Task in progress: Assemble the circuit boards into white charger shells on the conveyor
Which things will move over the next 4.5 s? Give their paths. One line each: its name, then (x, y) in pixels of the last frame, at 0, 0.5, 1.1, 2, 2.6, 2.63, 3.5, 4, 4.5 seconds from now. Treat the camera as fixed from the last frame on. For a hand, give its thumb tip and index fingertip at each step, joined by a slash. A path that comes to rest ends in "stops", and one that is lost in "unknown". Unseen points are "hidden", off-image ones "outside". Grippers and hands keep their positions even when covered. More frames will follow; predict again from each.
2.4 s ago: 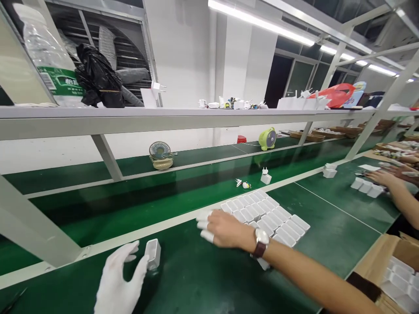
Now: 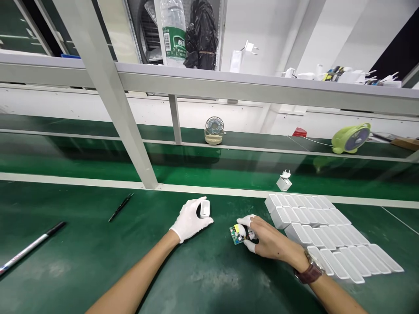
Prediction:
white charger shell: (205, 209) (213, 224) (214, 228) (215, 227) (216, 226) (216, 226) (219, 231) (218, 226) (218, 226)
circuit board with white plug cap: (240, 233) (225, 222) (222, 223) (223, 222) (223, 221) (223, 221) (225, 227) (217, 213) (218, 214)
left hand: (209, 220)/(205, 198) (215, 233)/(216, 210) (216, 234)/(222, 214) (218, 233)/(223, 214) (218, 234)/(223, 214) (218, 234)/(223, 214) (221, 240)/(226, 220) (218, 227)/(219, 213) (221, 230)/(221, 214)
right hand: (250, 239)/(238, 223) (236, 235)/(232, 217) (236, 241)/(231, 223) unknown

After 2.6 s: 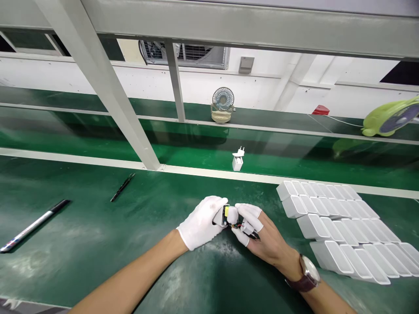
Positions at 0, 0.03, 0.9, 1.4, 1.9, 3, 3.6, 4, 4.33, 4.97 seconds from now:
white charger shell: (221, 216) (221, 216) (224, 222) (224, 216) (223, 216) (220, 216) (229, 212) (228, 213) (225, 217) (228, 217)
circuit board with white plug cap: (232, 216) (232, 216) (235, 224) (226, 205) (228, 206) (220, 211) (235, 195) (229, 200) (224, 203) (222, 204)
left hand: (222, 220)/(229, 201) (222, 220)/(229, 201) (225, 227)/(232, 207) (223, 214)/(223, 199) (226, 218)/(226, 201) (218, 205)/(222, 196) (222, 210)/(218, 189) (228, 221)/(227, 200) (223, 215)/(225, 205) (216, 210)/(225, 205)
right hand: (240, 230)/(240, 210) (240, 230)/(240, 210) (240, 236)/(238, 213) (237, 230)/(229, 217) (235, 230)/(227, 218) (226, 225)/(219, 211) (232, 216)/(228, 205) (234, 209)/(228, 208) (233, 211)/(227, 208) (233, 209)/(223, 210)

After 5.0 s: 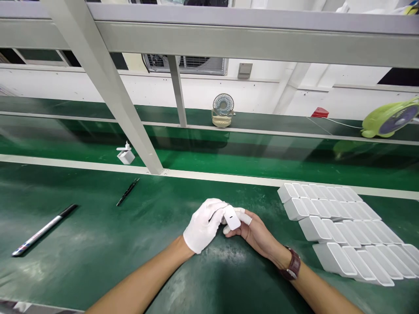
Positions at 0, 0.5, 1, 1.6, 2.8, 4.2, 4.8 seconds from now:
white charger shell: (231, 218) (222, 214) (234, 224) (208, 153) (45, 118) stops
circuit board with white plug cap: (226, 205) (224, 206) (234, 216) (205, 150) (26, 108) stops
white charger shell: (296, 209) (296, 209) (296, 209) (296, 209) (241, 192) (227, 198) (227, 198)
left hand: (219, 212)/(228, 207) (233, 229)/(227, 213) (231, 226)/(224, 214) (199, 160)/(196, 158) (240, 194)/(242, 196) (234, 208)/(235, 184) (236, 209)/(229, 179)
right hand: (236, 211)/(226, 212) (234, 224)/(228, 214) (237, 236)/(230, 223) (224, 259)/(218, 253) (228, 251)/(232, 254) (228, 258)/(221, 253) (229, 259)/(219, 254)

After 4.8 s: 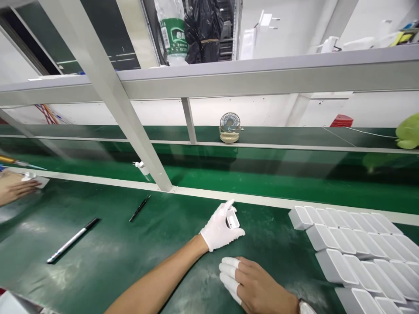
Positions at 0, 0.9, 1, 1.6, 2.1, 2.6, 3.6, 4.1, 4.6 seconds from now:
left hand: (241, 233)/(234, 199) (214, 200)/(215, 194) (212, 198)/(215, 196) (211, 195)/(215, 197) (209, 196)/(213, 197) (213, 195)/(218, 198) (216, 204)/(218, 202) stops
right hand: (232, 290)/(222, 283) (217, 299)/(210, 284) (217, 298)/(211, 282) (221, 299)/(215, 283) (218, 272)/(211, 269) (218, 286)/(211, 274) (214, 282)/(209, 272) (218, 274)/(210, 265) (217, 272)/(213, 264)

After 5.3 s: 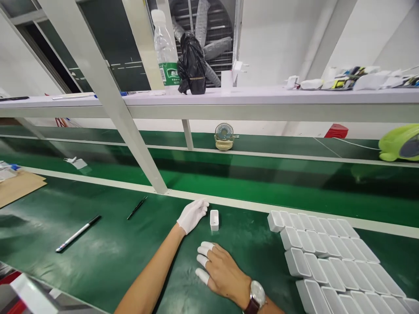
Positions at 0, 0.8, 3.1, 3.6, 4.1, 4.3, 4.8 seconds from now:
left hand: (204, 202)/(206, 202) (205, 202)/(208, 201) (186, 199)/(199, 203) (187, 198)/(200, 200) (178, 200)/(194, 200) (175, 200)/(191, 200) (170, 201)/(185, 199)

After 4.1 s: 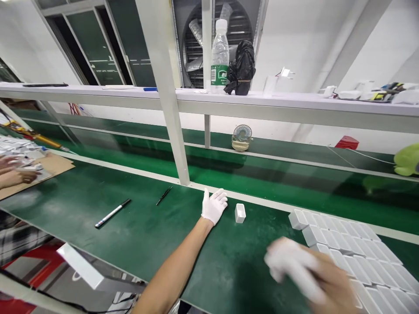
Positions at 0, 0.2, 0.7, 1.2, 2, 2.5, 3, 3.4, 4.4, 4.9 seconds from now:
circuit board with white plug cap: hidden hidden hidden hidden outside outside outside outside outside (366, 194)
left hand: (206, 187)/(221, 189) (204, 188)/(219, 188) (200, 188)/(215, 187) (202, 188)/(217, 189) (213, 186)/(223, 190) (218, 184)/(227, 187) (216, 184)/(225, 185) (217, 182)/(227, 184) (221, 191)/(226, 183) (228, 186)/(231, 192)
right hand: (257, 260)/(250, 249) (225, 232)/(222, 227) (216, 232)/(216, 235) (212, 237)/(215, 242) (225, 245)/(222, 239) (223, 253)/(219, 241) (224, 243)/(222, 240) (236, 243)/(234, 228) (388, 208)/(394, 207) (369, 198)/(377, 205)

